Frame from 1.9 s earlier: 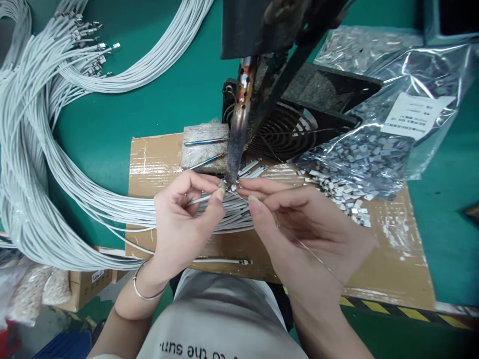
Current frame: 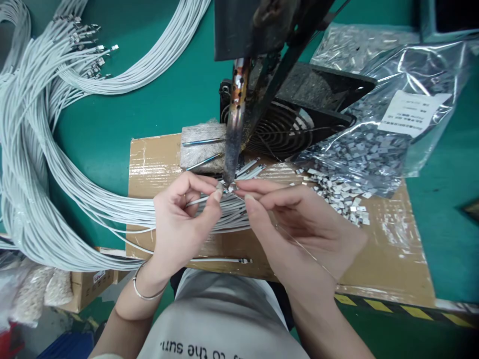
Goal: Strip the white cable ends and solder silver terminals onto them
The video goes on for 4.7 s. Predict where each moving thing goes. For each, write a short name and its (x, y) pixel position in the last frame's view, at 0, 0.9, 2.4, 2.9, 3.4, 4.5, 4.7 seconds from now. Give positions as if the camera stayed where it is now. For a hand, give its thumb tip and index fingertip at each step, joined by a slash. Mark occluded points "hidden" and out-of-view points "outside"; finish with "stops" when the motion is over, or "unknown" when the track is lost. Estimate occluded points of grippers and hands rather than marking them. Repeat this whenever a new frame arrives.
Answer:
white cable with silver terminal: (197, 201) (198, 202) (198, 203) (198, 202) (196, 203) (219, 259) (220, 252)
thin solder wire: (301, 246) (301, 245) (299, 243) (299, 246) (296, 248) (416, 288) (394, 299)
small silver terminal: hidden hidden hidden hidden hidden (325, 236) (304, 236)
left hand: (221, 193)/(218, 199) (222, 193)/(220, 199) (224, 194)/(220, 199) (221, 194)/(219, 200) (220, 195)/(218, 200) (205, 240)/(216, 237) (205, 237)/(214, 237)
right hand: (247, 201)/(250, 213) (247, 201)/(251, 211) (247, 199)/(251, 208) (243, 202)/(248, 208) (244, 201)/(246, 211) (330, 232)/(330, 232) (312, 236)/(316, 237)

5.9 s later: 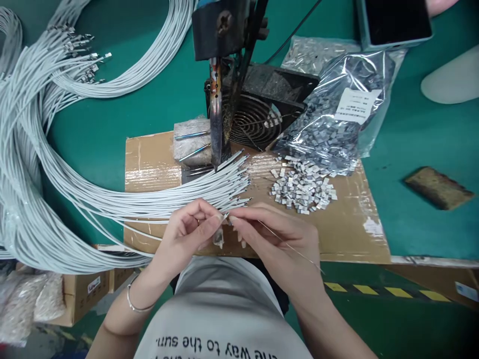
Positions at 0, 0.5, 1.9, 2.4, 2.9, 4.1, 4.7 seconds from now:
white cable: (201, 220) (204, 226) (203, 228) (205, 228) (209, 238) (206, 230) (205, 227)
thin solder wire: (284, 242) (289, 243) (286, 243) (282, 244) (295, 261) (286, 249) (270, 248)
small silver terminal: (227, 216) (230, 223) (230, 224) (231, 232) (232, 248) (231, 227) (225, 222)
left hand: (225, 215)/(221, 225) (230, 221)/(219, 233) (229, 222)/(219, 232) (230, 231)/(218, 236) (228, 245)/(226, 258) (218, 230)/(222, 232) (221, 219)/(219, 233)
right hand: (235, 219)/(227, 219) (235, 223)/(227, 223) (234, 222)/(225, 224) (235, 231)/(227, 232) (246, 243)/(237, 255) (232, 226)/(228, 230) (224, 220)/(223, 228)

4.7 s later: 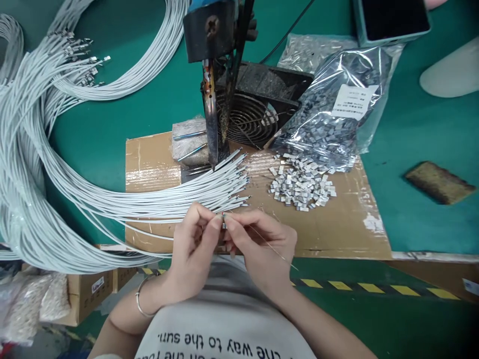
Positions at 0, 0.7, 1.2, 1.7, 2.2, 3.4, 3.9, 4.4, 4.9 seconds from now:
thin solder wire: (268, 244) (277, 237) (284, 238) (286, 238) (284, 238) (284, 237) (281, 244) (298, 232) (294, 238)
small silver terminal: (224, 220) (223, 220) (228, 220) (227, 218) (226, 216) (225, 217) (225, 220) (243, 212) (229, 217)
left hand: (219, 217)/(218, 231) (216, 218)/(216, 225) (217, 220)/(217, 227) (215, 214)/(214, 222) (212, 212)/(212, 221) (215, 214)/(215, 223) stops
right hand: (222, 218)/(222, 226) (224, 223)/(221, 220) (233, 216)/(226, 223) (233, 216)/(228, 219) (232, 216)/(227, 217) (229, 217)/(222, 213) (228, 220)/(220, 226) (246, 207)/(242, 211) (235, 209)/(231, 214)

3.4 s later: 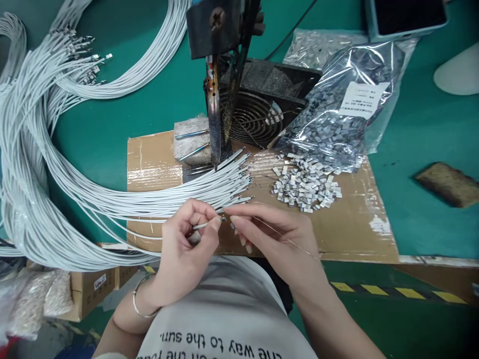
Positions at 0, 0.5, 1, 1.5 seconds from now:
thin solder wire: (287, 239) (285, 246) (303, 235) (298, 240)
small silver terminal: (227, 217) (227, 221) (246, 213) (232, 218)
right hand: (232, 218)/(224, 213) (230, 221)/(222, 227) (248, 208)/(244, 212) (237, 210)/(234, 215)

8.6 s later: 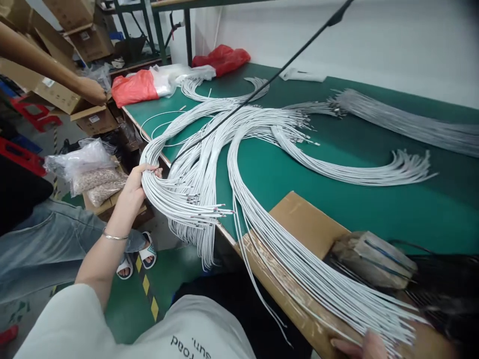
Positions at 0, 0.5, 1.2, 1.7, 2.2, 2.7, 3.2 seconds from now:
thick bundle of white cables: (150, 177) (161, 178) (180, 181) (180, 181) (180, 183) (177, 184) (175, 185)
left hand: (155, 159)/(157, 163) (168, 169)/(170, 172) (188, 189)/(183, 183) (188, 189)/(183, 182) (187, 190)/(185, 182) (184, 191)/(184, 183) (183, 192)/(183, 184)

